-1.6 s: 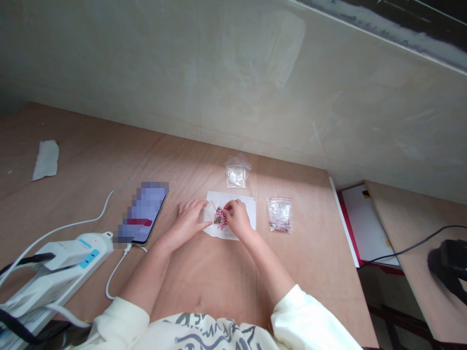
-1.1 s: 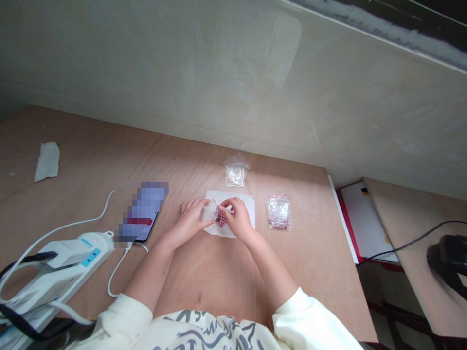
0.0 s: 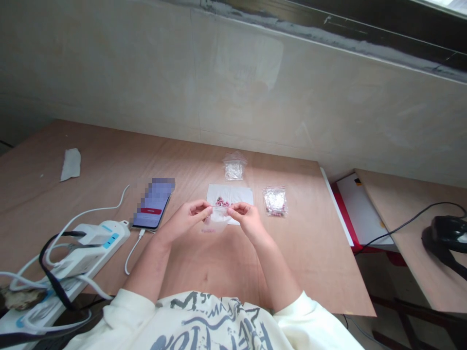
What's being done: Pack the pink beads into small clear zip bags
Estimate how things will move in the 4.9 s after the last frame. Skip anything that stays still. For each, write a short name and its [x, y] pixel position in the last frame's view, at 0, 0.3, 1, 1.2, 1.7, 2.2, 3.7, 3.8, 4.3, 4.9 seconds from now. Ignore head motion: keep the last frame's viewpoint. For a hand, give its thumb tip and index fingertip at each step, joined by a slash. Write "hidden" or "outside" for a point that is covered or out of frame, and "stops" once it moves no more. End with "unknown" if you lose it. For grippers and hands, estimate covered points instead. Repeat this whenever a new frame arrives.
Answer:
small clear zip bag: [217, 217] [217, 214] [219, 212] [219, 211] [224, 210] [274, 196] [274, 199] stops
small clear zip bag: hidden hidden hidden hidden hidden hidden [225, 218] [219, 221] [212, 230] [212, 219]
left hand: [214, 209]/[214, 214] [214, 205]/[214, 210] [219, 203]/[218, 210] [221, 203]/[221, 209] [220, 203]/[219, 212] [212, 196]/[212, 199] [225, 216]/[216, 218] [226, 217]/[215, 220] [216, 222]/[211, 229] [210, 225]/[221, 207]
right hand: [226, 210]/[229, 213] [229, 208]/[229, 209] [227, 201]/[228, 205] [223, 203]/[223, 206] [231, 201]/[233, 208] [271, 198]/[271, 203] [234, 211]/[238, 213] [224, 213]/[226, 221] [221, 221]/[224, 226] [218, 214]/[222, 218]

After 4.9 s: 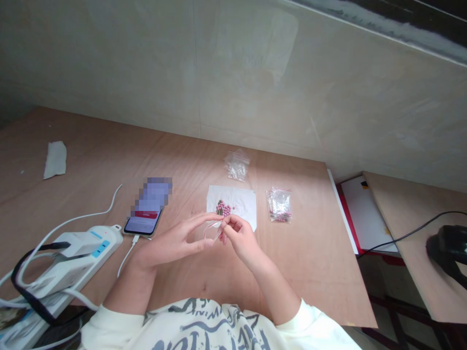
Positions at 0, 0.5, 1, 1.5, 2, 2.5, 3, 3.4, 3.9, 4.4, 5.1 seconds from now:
small clear zip bag: [213, 231] [208, 215] [205, 207] [204, 209] [206, 208] [206, 208] [210, 210] [208, 209] [209, 209] [208, 209] [206, 211]
left hand: [212, 240]/[223, 218] [211, 222]/[213, 203] [211, 215]/[211, 198] [209, 215]/[209, 199] [211, 214]/[210, 199] [212, 215]/[210, 198] [213, 216]/[212, 199] [213, 216]/[212, 200] [215, 216]/[213, 200] [215, 215]/[214, 198] [214, 219]/[213, 200]
right hand: [220, 225]/[224, 231] [237, 208]/[233, 207] [221, 203]/[218, 198] [217, 202]/[215, 202] [224, 201]/[225, 201] [221, 203]/[224, 204] [218, 202]/[217, 204] [224, 204]/[224, 206] [227, 207]/[227, 206] [227, 205]/[229, 203] [233, 213]/[231, 213]

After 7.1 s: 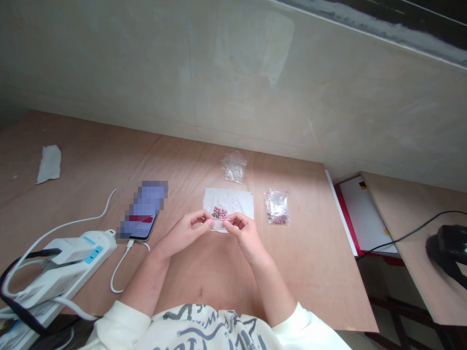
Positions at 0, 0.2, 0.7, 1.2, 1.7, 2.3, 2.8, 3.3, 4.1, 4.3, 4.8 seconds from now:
small clear zip bag: [217, 226] [215, 236] [216, 235] [278, 204] stops
small clear zip bag: hidden hidden hidden hidden [233, 166] [234, 167] [218, 226] [208, 247] [206, 234] [207, 221] [208, 219]
left hand: [214, 221]/[215, 227] [218, 220]/[218, 228] [221, 224]/[220, 230] [199, 224]/[199, 229] [196, 225]/[197, 232] [197, 224]/[197, 232] [209, 230]/[210, 230] [211, 244]/[201, 251] [205, 249]/[210, 217] [209, 233]/[212, 209] [213, 228]/[212, 210]
right hand: [223, 222]/[225, 225] [223, 221]/[224, 223] [224, 235]/[222, 235] [290, 201]/[297, 199] [233, 177]/[229, 175] [242, 174]/[237, 174] [234, 222]/[232, 222] [208, 241]/[209, 248] [213, 226]/[213, 235] [226, 217]/[224, 217] [222, 214]/[219, 214]

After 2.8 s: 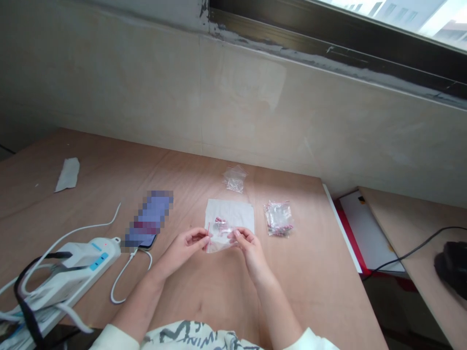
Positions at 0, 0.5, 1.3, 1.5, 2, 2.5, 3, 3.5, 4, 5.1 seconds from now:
small clear zip bag: [220, 234] [211, 253] [210, 241] [210, 229] [211, 228] [209, 228] stops
left hand: [212, 237]/[213, 238] [214, 250]/[204, 256] [208, 256]/[213, 225] [212, 241]/[215, 218] [216, 237]/[215, 219] [213, 238]/[213, 219] [213, 237]/[212, 219] [213, 239]/[213, 220] [210, 239]/[211, 221] [207, 241]/[207, 223]
right hand: [235, 231]/[234, 231] [211, 247]/[212, 254] [216, 233]/[216, 242] [228, 226]/[226, 227] [224, 223]/[221, 223] [232, 230]/[228, 230] [229, 231]/[226, 226] [224, 227]/[223, 223] [224, 233]/[222, 234] [219, 233]/[216, 232]

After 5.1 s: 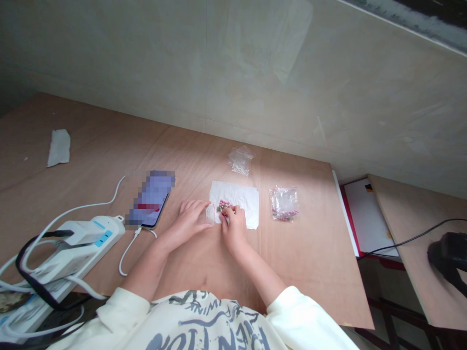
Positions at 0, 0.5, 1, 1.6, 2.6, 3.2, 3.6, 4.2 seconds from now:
small clear zip bag: [212, 212] [212, 212] [213, 214] [207, 210] [213, 211] [213, 211] [200, 203] [196, 199]
left hand: [211, 224]/[212, 206] [212, 223]/[212, 205] [214, 224]/[215, 206] [211, 219]/[211, 201] [197, 206]/[204, 206] [197, 209]/[200, 205] [189, 204]/[192, 200] [183, 203]/[186, 200]
right hand: [224, 215]/[220, 215] [228, 218]/[223, 217] [222, 216]/[220, 215] [239, 212]/[236, 210] [226, 209]/[224, 204] [236, 205]/[236, 208] [221, 213]/[217, 212] [225, 208]/[221, 203]

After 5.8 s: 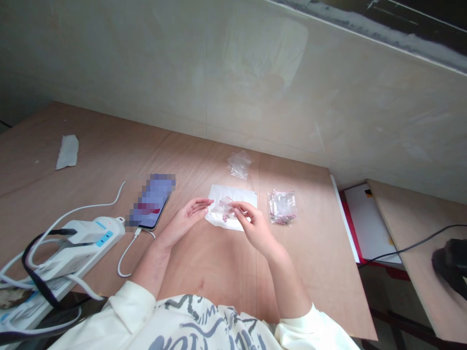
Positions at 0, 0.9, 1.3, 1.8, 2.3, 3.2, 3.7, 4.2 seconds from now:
small clear zip bag: [223, 209] [223, 219] [221, 226] [225, 221] [227, 225] [283, 205] stops
small clear zip bag: hidden hidden hidden hidden hidden [239, 163] [228, 209] [214, 226]
left hand: [212, 210]/[213, 202] [218, 213]/[219, 216] [229, 216]/[229, 223] [223, 212]/[222, 219] [220, 203]/[222, 207] [199, 208]/[201, 218] [214, 210]/[216, 215] [216, 240]/[207, 247]
right hand: [235, 210]/[227, 208] [232, 213]/[232, 218] [228, 214]/[229, 218] [237, 215]/[239, 221] [242, 220]/[240, 224] [243, 173]/[238, 175] [239, 209]/[238, 213] [215, 236]/[217, 245]

